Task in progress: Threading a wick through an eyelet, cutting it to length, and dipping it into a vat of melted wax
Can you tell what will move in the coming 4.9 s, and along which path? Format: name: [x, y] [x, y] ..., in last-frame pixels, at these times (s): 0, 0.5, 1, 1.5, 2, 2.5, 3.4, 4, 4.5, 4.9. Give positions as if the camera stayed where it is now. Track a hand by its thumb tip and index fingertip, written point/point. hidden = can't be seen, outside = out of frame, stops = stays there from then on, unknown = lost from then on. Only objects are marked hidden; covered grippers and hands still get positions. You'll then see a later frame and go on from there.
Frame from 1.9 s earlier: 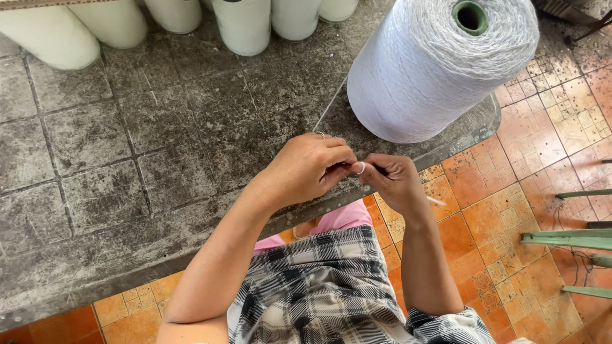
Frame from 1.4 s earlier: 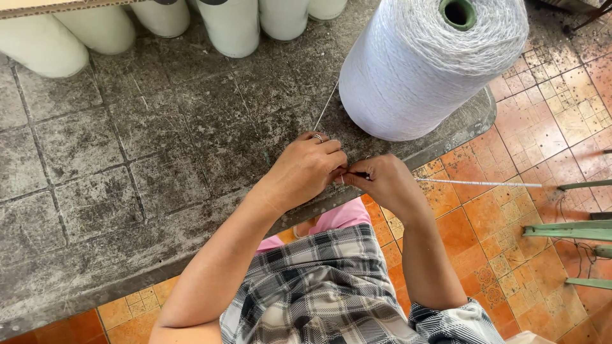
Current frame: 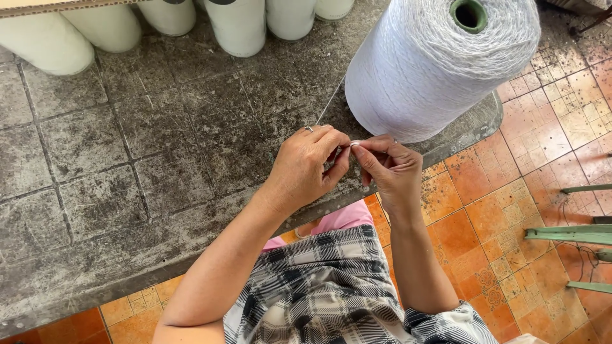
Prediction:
black-handled scissors: hidden hidden outside outside outside outside outside outside [404, 235] [454, 213]
white wick string: [355, 144] [349, 158] [370, 191] [377, 210] [385, 218] [358, 155] [351, 144] [387, 159] [501, 148] [481, 205]
left hand: [351, 149]/[346, 152] [344, 157]/[344, 167] [355, 158]/[344, 177] [362, 164]/[356, 181] [357, 153]/[348, 178] [361, 153]/[347, 176] [353, 148]/[339, 162] outside [403, 253]/[406, 229] [441, 240]/[437, 199]
right hand: [353, 150]/[357, 144] [352, 163]/[356, 157] [373, 145]/[367, 134] [355, 149]/[347, 147] [360, 150]/[352, 155] [359, 139]/[353, 142] [359, 139]/[351, 142] [396, 173]/[392, 160] [511, 158]/[514, 146] [510, 172]/[508, 167]

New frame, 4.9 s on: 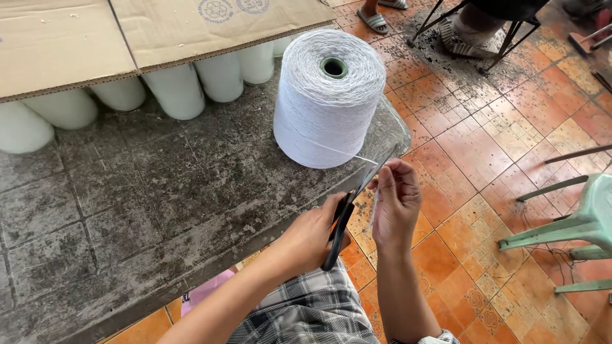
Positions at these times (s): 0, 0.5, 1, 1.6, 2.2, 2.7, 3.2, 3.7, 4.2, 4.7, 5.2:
black-handled scissors: [348, 205] [350, 197] [344, 198] [293, 200] [253, 168] [268, 149] [289, 124] [317, 91] hidden hidden hidden
white wick string: [375, 199] [362, 201] [358, 206] [355, 220] [319, 186] [378, 171] [432, 206] outside outside outside outside
left hand: [350, 233]/[347, 202] [351, 235]/[351, 203] [344, 235]/[347, 201] [315, 215]/[305, 191] [242, 187]/[233, 167] [271, 173]/[266, 147] [270, 179]/[266, 147] [499, 136]/[500, 123] outside outside outside
right hand: [386, 168]/[385, 165] [378, 173]/[376, 172] [372, 176]/[369, 177] [363, 176]/[361, 176] [321, 186]/[321, 184] [284, 179]/[284, 173] [317, 186]/[314, 185] outside outside outside outside

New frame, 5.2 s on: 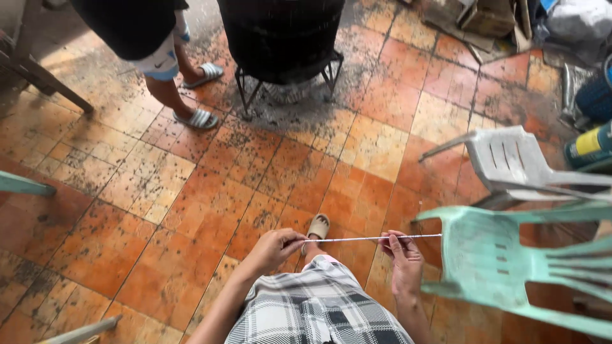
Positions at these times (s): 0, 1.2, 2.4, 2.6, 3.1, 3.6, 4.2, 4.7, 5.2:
white wick string: [371, 238] outside outside outside [310, 2] outside outside outside outside
left hand: [303, 243]/[306, 241] outside/[285, 1] outside outside [303, 7]/[304, 10] outside outside outside outside
right hand: [392, 237]/[392, 232] outside outside outside outside outside outside outside outside

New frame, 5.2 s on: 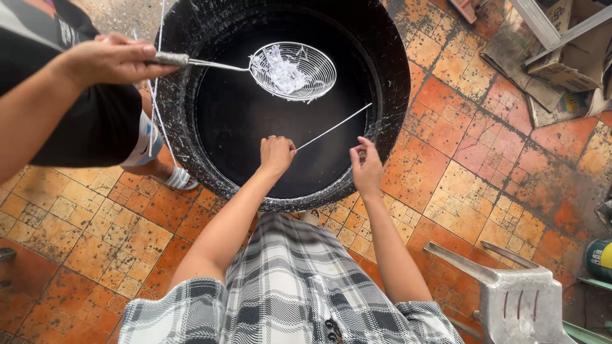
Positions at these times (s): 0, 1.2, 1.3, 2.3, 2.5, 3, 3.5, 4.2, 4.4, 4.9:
white wick string: [332, 128] [335, 114] [336, 111] [379, 154] [392, 156] [395, 159] [389, 164] [384, 160] stops
left hand: [294, 153]/[292, 154] [318, 141]/[317, 139] [317, 141]/[316, 139] [350, 192]/[349, 188] [363, 196]/[362, 192] [362, 200]/[361, 197] [352, 197]/[351, 198] [289, 213]/[279, 217] [284, 214]/[277, 215] [283, 211]/[282, 206]
right hand: [352, 150]/[359, 139] [347, 148]/[348, 146] [347, 149]/[348, 147] [387, 189]/[396, 181] [393, 198]/[399, 192] [392, 198]/[396, 191] [389, 193]/[394, 184] [307, 213]/[304, 201] [298, 220]/[296, 205] [296, 219]/[293, 207]

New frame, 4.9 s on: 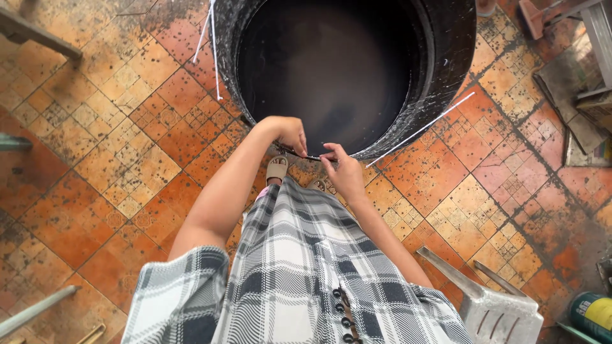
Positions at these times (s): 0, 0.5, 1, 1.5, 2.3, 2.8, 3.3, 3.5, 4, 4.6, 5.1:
longer waxed white wick: [215, 43] [215, 43] outside [353, 2] [386, 82] [407, 84] [435, 85] [432, 74] [304, 42] [319, 74] [327, 85]
shorter waxed white wick: [203, 33] [203, 33] outside [321, 2] [357, 56] [361, 63] [377, 90] [379, 85] [280, 81] [313, 71] [325, 84]
left hand: [308, 153]/[308, 150] [330, 131]/[337, 115] [223, 28]/[201, 5] [287, 66]/[298, 72] [317, 109]/[325, 122] [316, 112]/[329, 108] [342, 134]/[342, 126] [342, 140]/[344, 131] [330, 106]/[328, 100] [331, 103]/[337, 96] [334, 99]/[334, 85]
right hand: [323, 160]/[323, 147] [366, 102]/[351, 94] [340, 119]/[332, 113] [336, 108]/[331, 98] [368, 103]/[367, 98] [387, 101]/[387, 95] [400, 101]/[402, 96] [379, 107]/[387, 97] [359, 124]/[351, 123] [324, 157]/[314, 147] [329, 176]/[324, 167]

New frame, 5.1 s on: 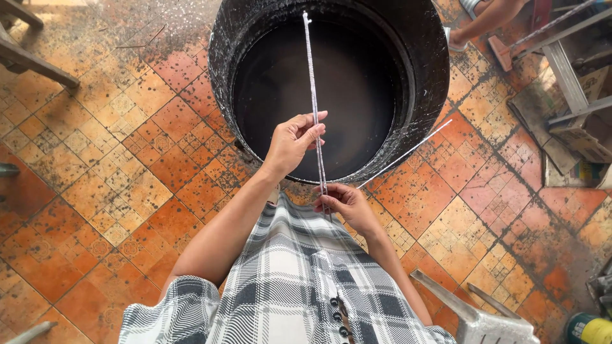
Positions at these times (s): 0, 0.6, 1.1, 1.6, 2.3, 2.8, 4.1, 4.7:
longer waxed white wick: [317, 113] [287, 141] [197, 166] [114, 170] [136, 187] [138, 198] [108, 192] [105, 195]
shorter waxed white wick: [315, 113] [279, 142] [191, 170] [108, 173] [130, 191] [132, 203] [105, 192] [103, 196]
left hand: [324, 126]/[324, 114] [282, 140]/[280, 136] [181, 166]/[188, 159] [137, 201]/[137, 189] [90, 184]/[83, 166] [62, 182]/[59, 167] [111, 206]/[116, 197] [113, 211]/[111, 208]
right hand: [321, 198]/[316, 189] [316, 216]/[309, 210] [257, 225]/[251, 223] [178, 249]/[174, 241] [199, 258]/[198, 248] [208, 267]/[206, 257] [160, 248]/[160, 235] [144, 252]/[148, 242]

